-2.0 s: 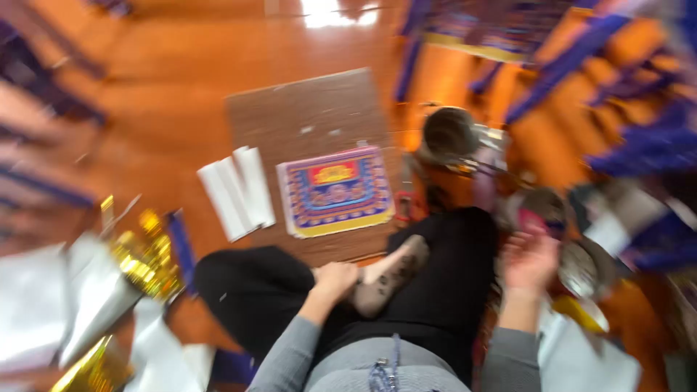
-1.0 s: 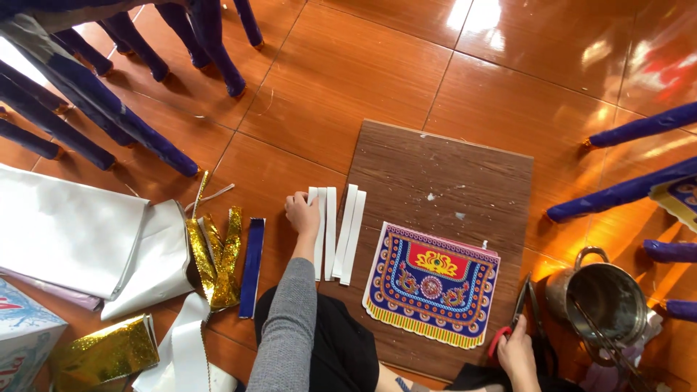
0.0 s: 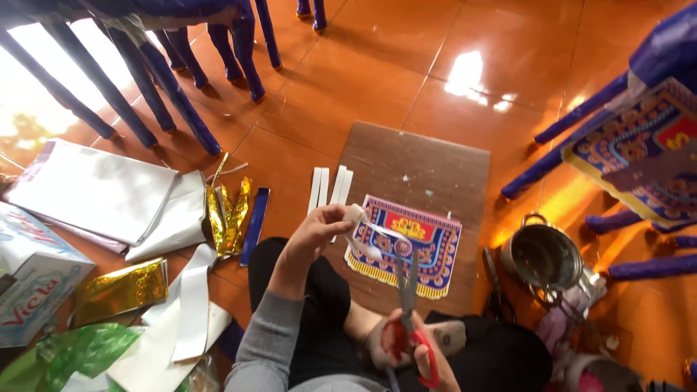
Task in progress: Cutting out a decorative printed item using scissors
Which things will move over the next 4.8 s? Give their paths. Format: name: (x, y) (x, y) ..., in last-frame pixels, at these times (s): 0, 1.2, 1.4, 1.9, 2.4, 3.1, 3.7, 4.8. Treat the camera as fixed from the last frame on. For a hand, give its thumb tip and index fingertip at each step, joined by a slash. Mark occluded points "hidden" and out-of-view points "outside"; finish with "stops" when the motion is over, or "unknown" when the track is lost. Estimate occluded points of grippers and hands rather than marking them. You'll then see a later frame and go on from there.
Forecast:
red-handled scissors: (408, 318) (380, 345) (380, 342) (381, 324) (412, 302) (399, 316) (370, 320) (371, 319)
folded white paper strip: (368, 231) (348, 296) (347, 293) (335, 329) (325, 342) (342, 229) (360, 265) (359, 258)
left hand: (351, 226)/(352, 221) (351, 280)/(369, 255) (360, 277)/(366, 280) (375, 292)/(374, 313) (386, 314)/(383, 323) (352, 231)/(360, 231) (353, 240)/(369, 244) (353, 234)/(370, 243)
right hand: (424, 351)/(388, 321) (394, 365)/(361, 346) (396, 362)/(360, 344) (414, 335)/(360, 322) (389, 317)/(396, 292) (393, 335)/(383, 310) (359, 336)/(359, 316) (357, 327)/(361, 316)

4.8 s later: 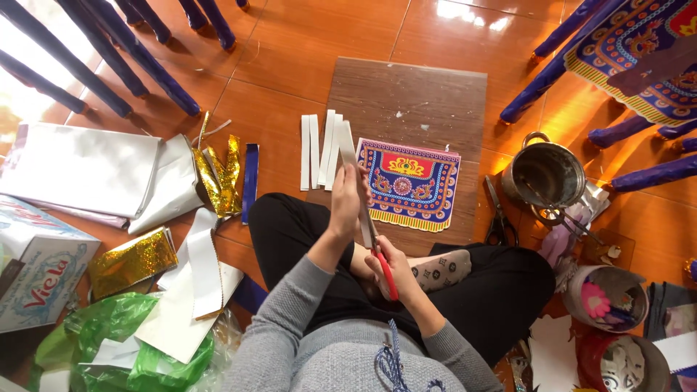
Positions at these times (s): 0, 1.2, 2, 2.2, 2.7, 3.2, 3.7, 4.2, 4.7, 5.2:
red-handled scissors: (377, 247) (379, 247) (384, 241) (389, 234) (380, 243) (371, 246) stops
folded white paper strip: (355, 180) (367, 216) (376, 226) (374, 225) (353, 182) (350, 184) (352, 178) stops
left hand: (349, 165)/(367, 172) (358, 174)/(360, 178) (380, 192)/(378, 195) (383, 203)/(386, 203) (346, 158)/(361, 169) (340, 165)/(356, 174) (338, 163)/(357, 173) (341, 159)/(359, 171) (338, 151)/(353, 163) (341, 153)/(355, 167)
right hand: (364, 256)/(367, 246) (366, 250)/(372, 248) (372, 244)/(375, 245) (379, 240)/(378, 242) (381, 252)/(367, 244) (361, 255)/(362, 245) stops

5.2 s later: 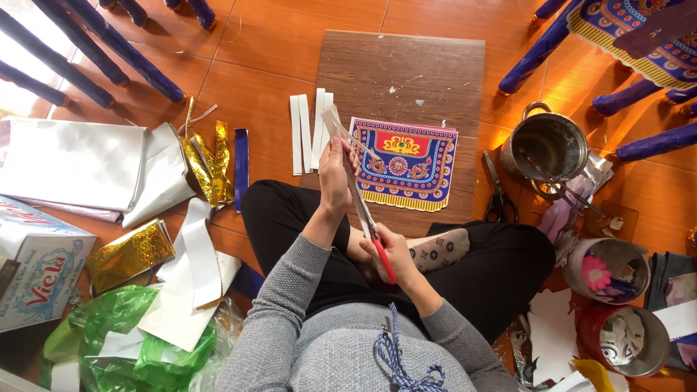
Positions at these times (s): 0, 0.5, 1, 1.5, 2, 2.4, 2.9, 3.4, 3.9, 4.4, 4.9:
red-handled scissors: (374, 234) (374, 234) (381, 232) (382, 226) (383, 225) (385, 227) (382, 228) (417, 239) (421, 209) (445, 202) (439, 207)
folded white paper strip: (345, 158) (349, 170) (357, 169) (364, 174) (371, 184) (373, 182) (370, 186) (350, 163) (389, 226) (389, 235) (266, 153)
left hand: (332, 136)/(348, 150) (325, 141)/(351, 155) (346, 141)/(344, 143) (355, 151)/(355, 153) (365, 165)/(365, 167) (365, 167)/(365, 168) (359, 159)/(359, 161) (323, 140)/(322, 139) (392, 215)/(388, 215) (386, 252)/(393, 246) (265, 145)/(274, 148)
right hand: (359, 241)/(368, 240) (357, 237)/(365, 235) (364, 235)/(377, 241) (369, 231)/(371, 231) (368, 229)/(375, 232) (370, 230)/(381, 238) (368, 232)/(380, 240) (403, 229)/(395, 222) (396, 223)/(405, 202) (426, 204)/(433, 194) (431, 199)/(431, 202)

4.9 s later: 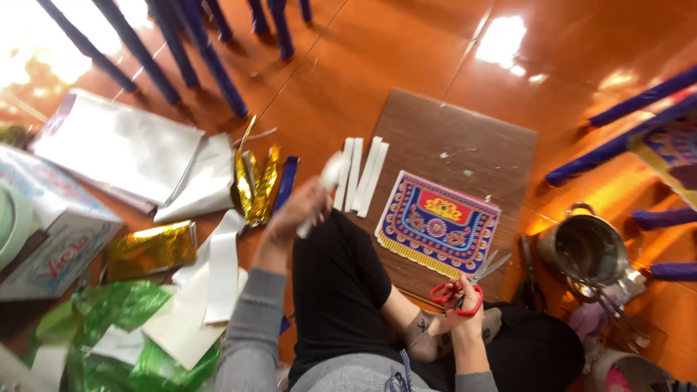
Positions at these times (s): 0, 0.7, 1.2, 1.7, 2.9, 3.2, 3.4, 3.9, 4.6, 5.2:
red-handled scissors: (469, 283) (457, 278) (448, 272) (434, 269) (423, 285) (425, 286) (432, 289) (433, 296) (440, 291) (440, 291)
folded white paper strip: (321, 194) (292, 234) (276, 240) stops
folded white paper strip: (374, 180) (374, 180) (374, 180) (383, 155) (413, 206) (425, 235) (423, 242) (433, 255) stops
left hand: (327, 189)/(331, 192) (291, 234)/(280, 232) (396, 181)/(391, 166) (386, 161)/(371, 149) (407, 217)/(404, 202) (413, 244)/(417, 219) (413, 250)/(414, 227) (432, 257)/(440, 232) (430, 255)/(425, 255) (429, 256)/(420, 259)
right hand: (463, 273)/(461, 276) (449, 269)/(445, 276) (439, 268)/(438, 269) (425, 266)/(424, 267) (420, 301)/(407, 280) (431, 299)/(410, 280) (439, 298)/(414, 279) (444, 302)/(419, 277) (456, 300)/(423, 286) (458, 300)/(424, 285)

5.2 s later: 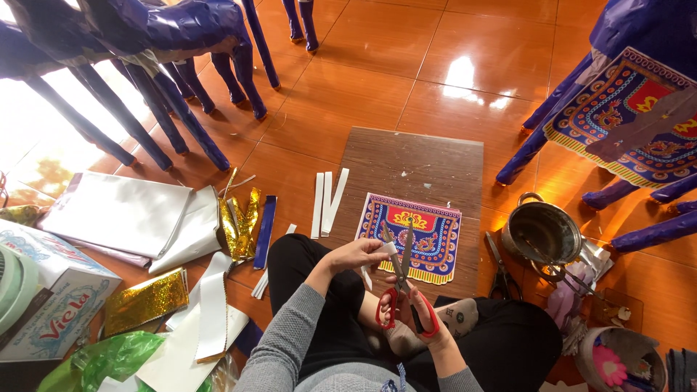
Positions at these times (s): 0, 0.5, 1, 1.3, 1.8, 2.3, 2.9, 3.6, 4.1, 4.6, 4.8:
red-handled scissors: (401, 283) (401, 282) (401, 282) (400, 283) (399, 284) (399, 290) (418, 276) (423, 279) (465, 274) (449, 274) (408, 285)
folded white paper strip: (384, 252) (387, 257) (385, 257) (385, 258) (383, 259) (377, 263) (396, 276) (405, 288) (406, 283) (372, 239) (361, 216)
left hand: (390, 256)/(384, 261) (389, 259)/(384, 267) (389, 263)/(390, 266) (388, 262)/(393, 266) (390, 259)/(384, 269) (388, 262)/(385, 271) (395, 275)/(396, 283) (401, 291)/(394, 297) (376, 292)/(373, 297) (373, 254)/(375, 260) (367, 217)/(372, 226)
right hand: (415, 287)/(388, 282) (418, 286)/(388, 284) (416, 287)/(386, 283) (414, 288)/(385, 285) (417, 287)/(384, 288) (412, 290)/(384, 289) (402, 287)/(406, 269) (407, 283)/(415, 268) (443, 276)/(455, 265) (437, 276)/(437, 268) (403, 292)/(396, 287)

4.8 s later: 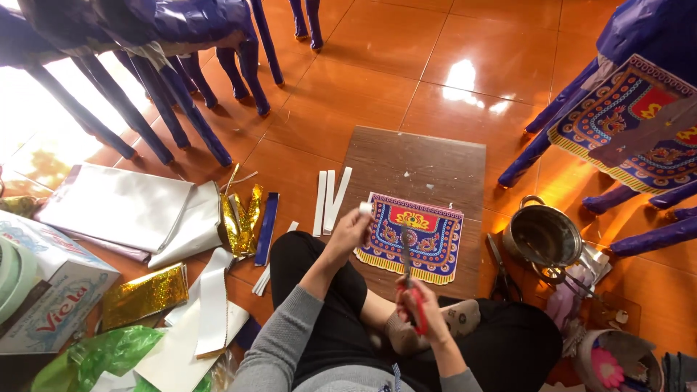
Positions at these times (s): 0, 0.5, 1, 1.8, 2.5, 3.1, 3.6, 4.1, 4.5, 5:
red-handled scissors: (408, 283) (393, 291) (391, 288) (394, 283) (392, 293) (386, 294) (388, 297) (393, 294) (397, 289) (399, 286)
folded white paper strip: (364, 213) (378, 204) (381, 215) (387, 220) (370, 213) (366, 218) (373, 241) (381, 247) (392, 275) (395, 275)
left hand: (369, 215)/(374, 224) (379, 202)/(387, 211) (376, 206)/(392, 215) (383, 216)/(397, 222) (367, 202)/(381, 208) (360, 198)/(373, 206) (362, 199)/(376, 208) (376, 213)/(377, 215) (387, 230)/(385, 233) (390, 231)/(389, 236)
right hand: (404, 290)/(396, 285) (389, 298)/(381, 293) (381, 292)/(378, 281) (386, 288)/(384, 285) (382, 297)/(386, 302) (376, 302)/(379, 296) (378, 303)/(380, 294) (381, 298)/(382, 293) (385, 290)/(386, 283) (390, 290)/(389, 291)

